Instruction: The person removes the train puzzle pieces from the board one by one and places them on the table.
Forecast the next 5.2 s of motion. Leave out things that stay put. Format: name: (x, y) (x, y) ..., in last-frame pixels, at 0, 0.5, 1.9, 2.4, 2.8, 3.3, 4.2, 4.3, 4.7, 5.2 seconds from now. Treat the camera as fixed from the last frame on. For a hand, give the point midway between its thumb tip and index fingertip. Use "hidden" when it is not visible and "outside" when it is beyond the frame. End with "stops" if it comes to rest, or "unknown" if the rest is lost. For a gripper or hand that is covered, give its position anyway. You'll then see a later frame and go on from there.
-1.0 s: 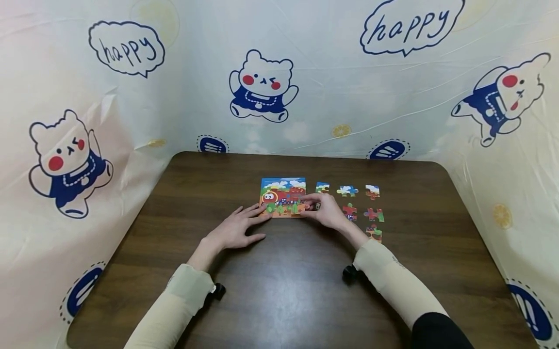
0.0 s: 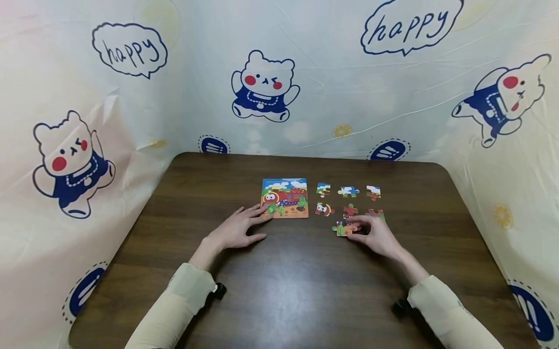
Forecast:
right hand: (339, 228) (342, 231) (328, 216) (290, 207) (276, 205) (271, 209) (268, 208) stops

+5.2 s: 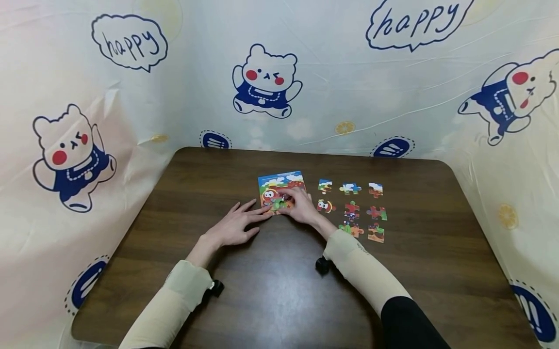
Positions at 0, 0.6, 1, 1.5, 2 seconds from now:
puzzle corner piece with green cactus: (274, 207) (278, 208) (293, 215) (314, 223) (322, 227)
right hand: (269, 201) (273, 204) (286, 212) (307, 222) (314, 225)

